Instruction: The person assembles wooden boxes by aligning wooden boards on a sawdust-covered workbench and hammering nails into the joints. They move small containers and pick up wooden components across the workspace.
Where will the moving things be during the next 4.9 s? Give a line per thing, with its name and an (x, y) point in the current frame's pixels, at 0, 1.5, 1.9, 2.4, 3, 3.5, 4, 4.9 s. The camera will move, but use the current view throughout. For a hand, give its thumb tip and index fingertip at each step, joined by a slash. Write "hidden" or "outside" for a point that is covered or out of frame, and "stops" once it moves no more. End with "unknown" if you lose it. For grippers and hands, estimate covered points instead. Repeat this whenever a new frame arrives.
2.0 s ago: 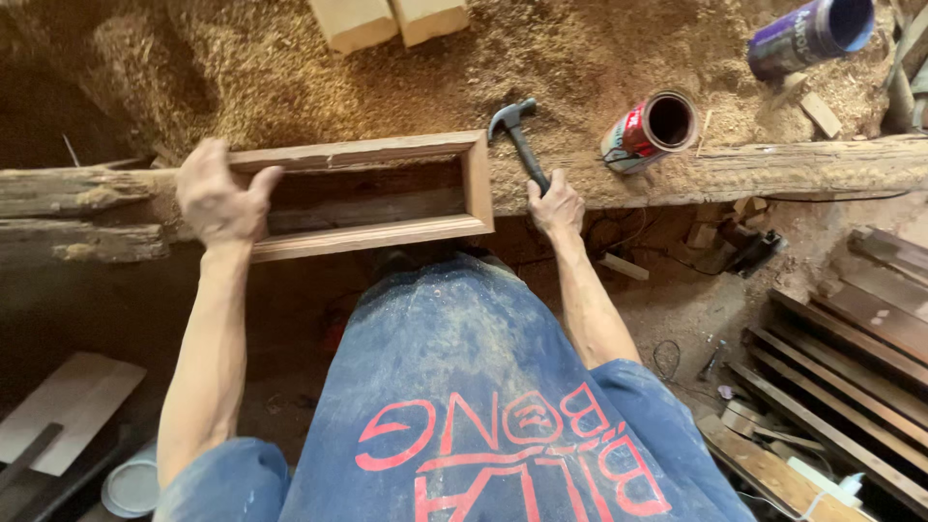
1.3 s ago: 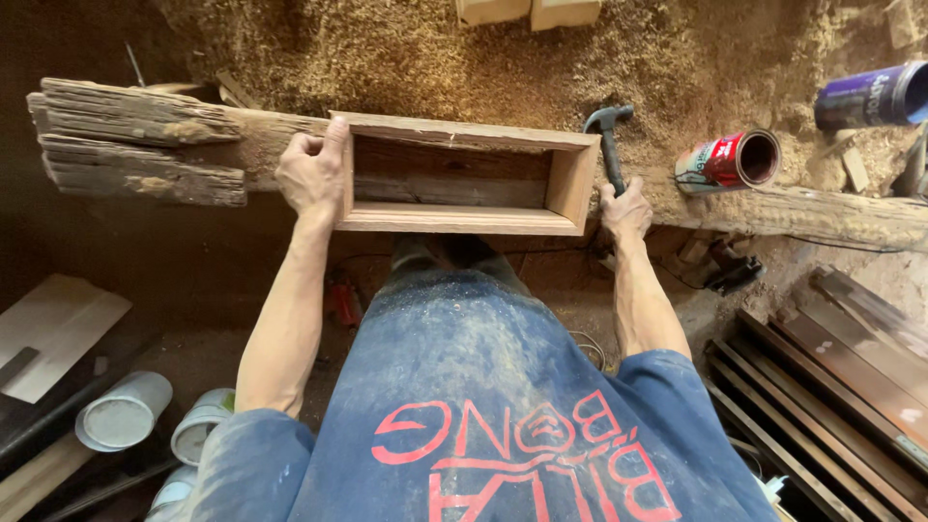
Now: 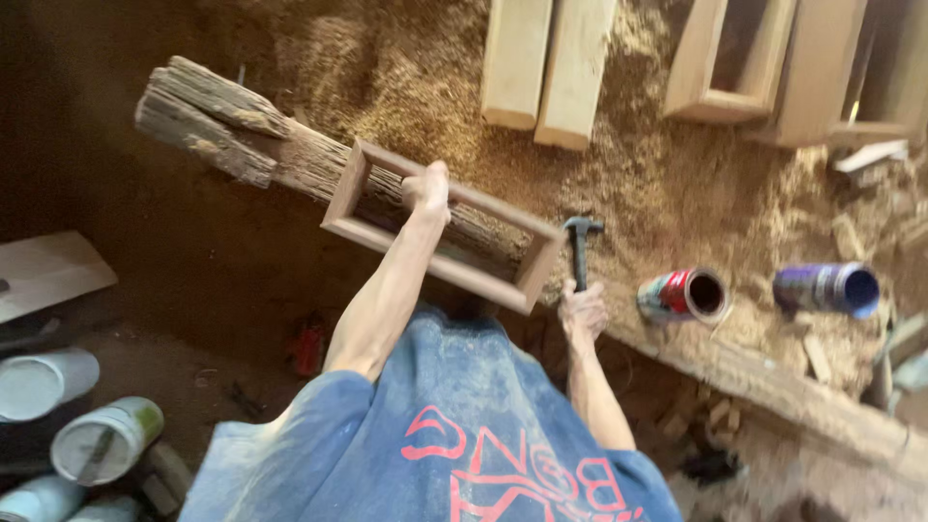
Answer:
rectangular wooden box frame: (442, 226) (422, 192) (419, 187) (392, 225) (407, 256) stops
claw hammer with black handle: (580, 261) (599, 256) (599, 259) (574, 312) stops
red-topped open tin can: (682, 296) (682, 296) (682, 296) (682, 296) (636, 316) (633, 309) (635, 305) (616, 267)
left hand: (441, 163)/(440, 178) (384, 172)/(366, 152) (372, 174)/(377, 167) (437, 264)/(431, 257) (403, 319)/(404, 313) (432, 315)/(427, 310) (425, 271)/(414, 266) (421, 286)/(408, 283)
right hand: (571, 280)/(589, 293) (590, 272)/(604, 280) (587, 276)/(600, 285) (697, 291)/(700, 290) (647, 320)/(648, 323) (633, 320)/(637, 322) (636, 316)/(636, 318) (624, 278)/(622, 280)

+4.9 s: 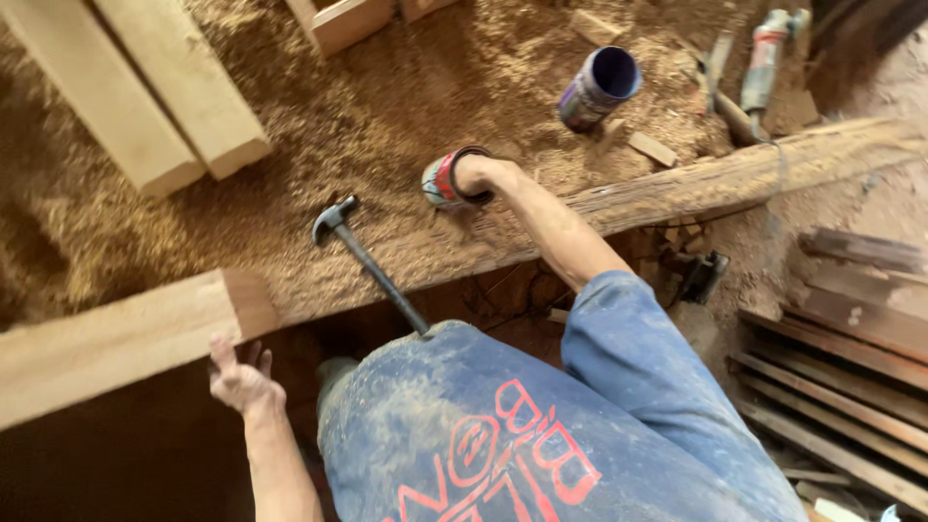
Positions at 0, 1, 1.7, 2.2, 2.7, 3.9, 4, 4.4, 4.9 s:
claw hammer with black handle: (368, 262) (368, 262) (368, 262) (368, 262) (368, 262) (369, 242) (366, 250) (361, 269) (283, 290)
red-topped open tin can: (455, 178) (480, 139) stops
left hand: (213, 338)/(220, 338) (231, 324)/(251, 328) (93, 312)/(125, 311) (103, 312)/(161, 326) (108, 317)/(129, 314) (217, 283)/(220, 276) (225, 282)/(226, 276) (226, 277)/(228, 275) (221, 277)/(221, 272)
right hand: (460, 185)/(463, 187) (618, 71)/(622, 71) (607, 95)/(613, 99) (630, 85)/(638, 85) (625, 81)/(633, 77) (382, 274)/(387, 263) (373, 284)/(378, 279) (340, 292)/(343, 289) (251, 326)/(257, 315)

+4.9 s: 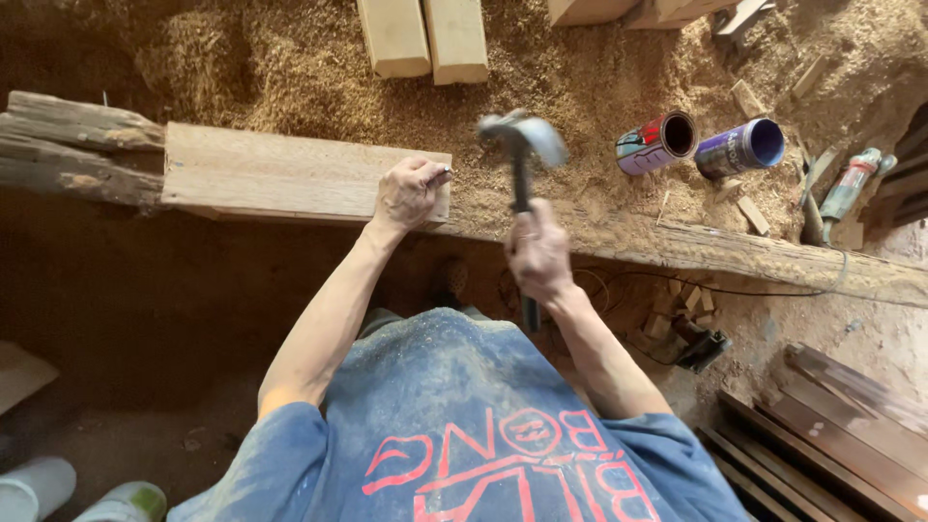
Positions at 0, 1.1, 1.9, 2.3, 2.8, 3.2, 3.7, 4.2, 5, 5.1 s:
rectangular wooden box frame: (306, 174) (299, 171) (305, 160) (306, 155) (310, 151) (310, 152) (310, 161) (316, 162) (326, 170) (326, 167)
claw hammer with black handle: (523, 200) (664, 157) (519, 239) (731, 163) (560, 240) (660, 257) (839, 284) (634, 214) (748, 268) (847, 318)
left hand: (447, 173)/(444, 170) (409, 159)/(405, 140) (404, 158)/(407, 152) (412, 143)/(409, 141) (406, 144)/(411, 142) (407, 148)/(409, 144) (407, 149)/(401, 154) (404, 148)/(401, 147) (398, 159)/(398, 159) (402, 153)/(400, 156)
right hand: (516, 214)/(505, 210) (634, 198)/(612, 185) (510, 237)/(508, 244) (712, 219)/(657, 194) (532, 258)/(530, 273) (557, 265)/(552, 274) (755, 298)/(724, 311) (602, 258)/(588, 270) (683, 277)/(656, 287) (671, 278)/(646, 283)

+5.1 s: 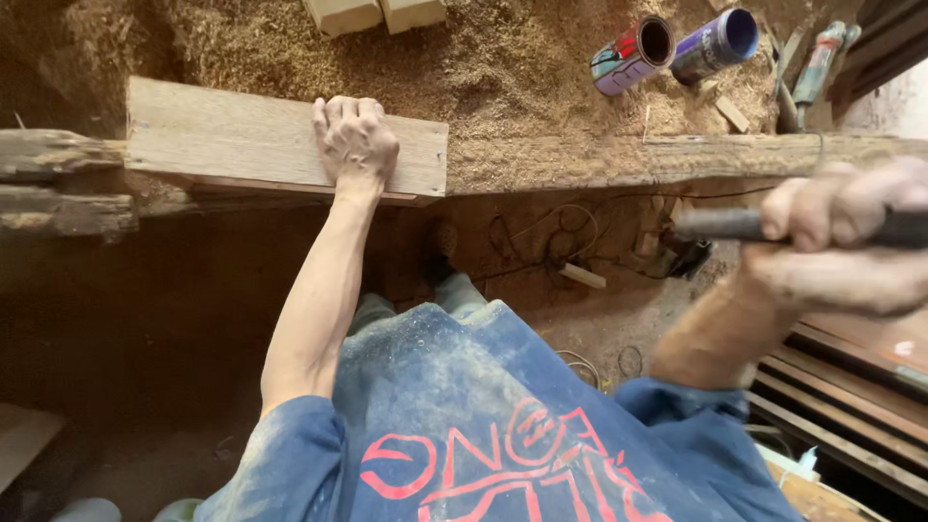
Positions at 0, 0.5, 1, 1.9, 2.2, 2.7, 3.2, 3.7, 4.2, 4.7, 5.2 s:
rectangular wooden box frame: (287, 141) (304, 139) (290, 134) (331, 185) (338, 180) (343, 174) (339, 176) (339, 178) (342, 179) (339, 176) (334, 158)
claw hammer with black handle: (856, 228) (678, 168) (526, 217) (736, 264) (562, 194) (518, 223) (498, 224) (705, 218) (610, 208) (520, 216) (536, 194)
left hand: (370, 112)/(368, 115) (385, 113)/(382, 112) (394, 113)/(377, 116) (422, 130)/(396, 130) (419, 126)/(403, 124) (415, 125)/(403, 128) (416, 122)/(401, 131) (419, 128)/(403, 138) (421, 124)/(405, 135) (421, 126)/(402, 138) (372, 173)/(357, 167)
right hand: (685, 220)/(659, 228) (647, 229)/(623, 234) (524, 258)/(517, 271) (644, 245)/(610, 238) (539, 243)/(541, 237) (519, 227)/(511, 245) (521, 229)/(506, 256) (600, 211)/(567, 228) (574, 238)/(545, 252) (513, 247)/(505, 260) (539, 220)/(534, 231)

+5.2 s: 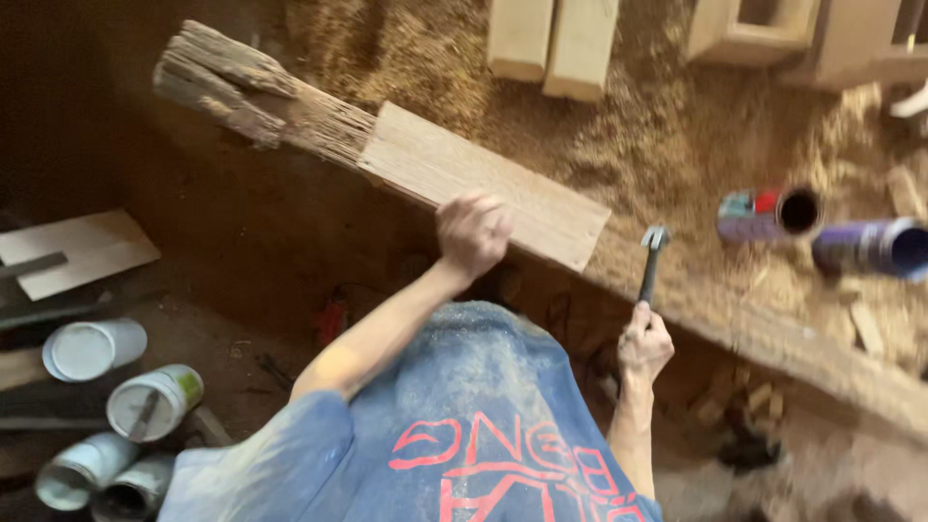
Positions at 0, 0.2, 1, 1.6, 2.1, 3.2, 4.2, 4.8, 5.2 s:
rectangular wooden box frame: (483, 187) (471, 182) (494, 210) (499, 240) (486, 219) (442, 208) (416, 182) (412, 197) (410, 208)
claw hammer with black handle: (648, 278) (636, 270) (623, 267) (622, 269) (638, 285) (632, 259) (728, 272) (598, 264) (598, 276)
left hand: (508, 209)/(498, 200) (465, 201)/(447, 208) (406, 181)/(450, 173) (428, 194)/(466, 234) (432, 181)/(448, 186) (486, 171)/(457, 168) (497, 168)/(484, 166) (495, 181)/(478, 174) (507, 207)/(479, 183)
right hand: (642, 303)/(633, 313) (625, 293)/(636, 302) (609, 276)/(626, 285) (614, 276)/(630, 284) (631, 288)/(643, 298) (626, 261)/(639, 268) (685, 304)/(674, 273) (597, 275)/(603, 270) (592, 282)/(606, 279)

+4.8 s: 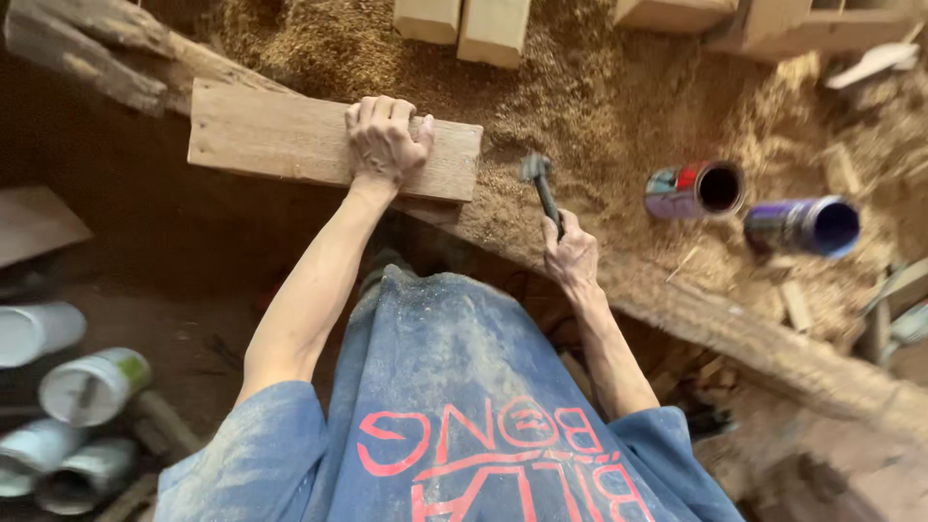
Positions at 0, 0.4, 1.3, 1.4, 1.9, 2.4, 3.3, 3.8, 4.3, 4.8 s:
rectangular wooden box frame: (335, 145) (332, 155) (352, 138) (343, 136) (295, 93) (328, 148) (310, 179) (302, 183) (329, 185) (345, 192)
claw hammer with black handle: (548, 206) (551, 222) (562, 230) (567, 234) (574, 230) (588, 229) (598, 249) (556, 256) (531, 260) (512, 238)
left hand: (428, 119)/(408, 113) (444, 149)/(411, 125) (316, 56)/(294, 92) (277, 52)/(275, 87) outside outside (439, 100)/(408, 104) (398, 218)/(402, 124) (380, 199)/(414, 131) (378, 207)/(409, 140)
right hand: (548, 217)/(554, 213) (546, 229)/(561, 224) (557, 234)/(570, 234) (561, 234)/(574, 234) (567, 230)/(586, 230) (583, 229)/(601, 230) (590, 249)/(611, 252) (557, 250)/(558, 240) (541, 253)/(537, 233) (534, 243)/(527, 225)

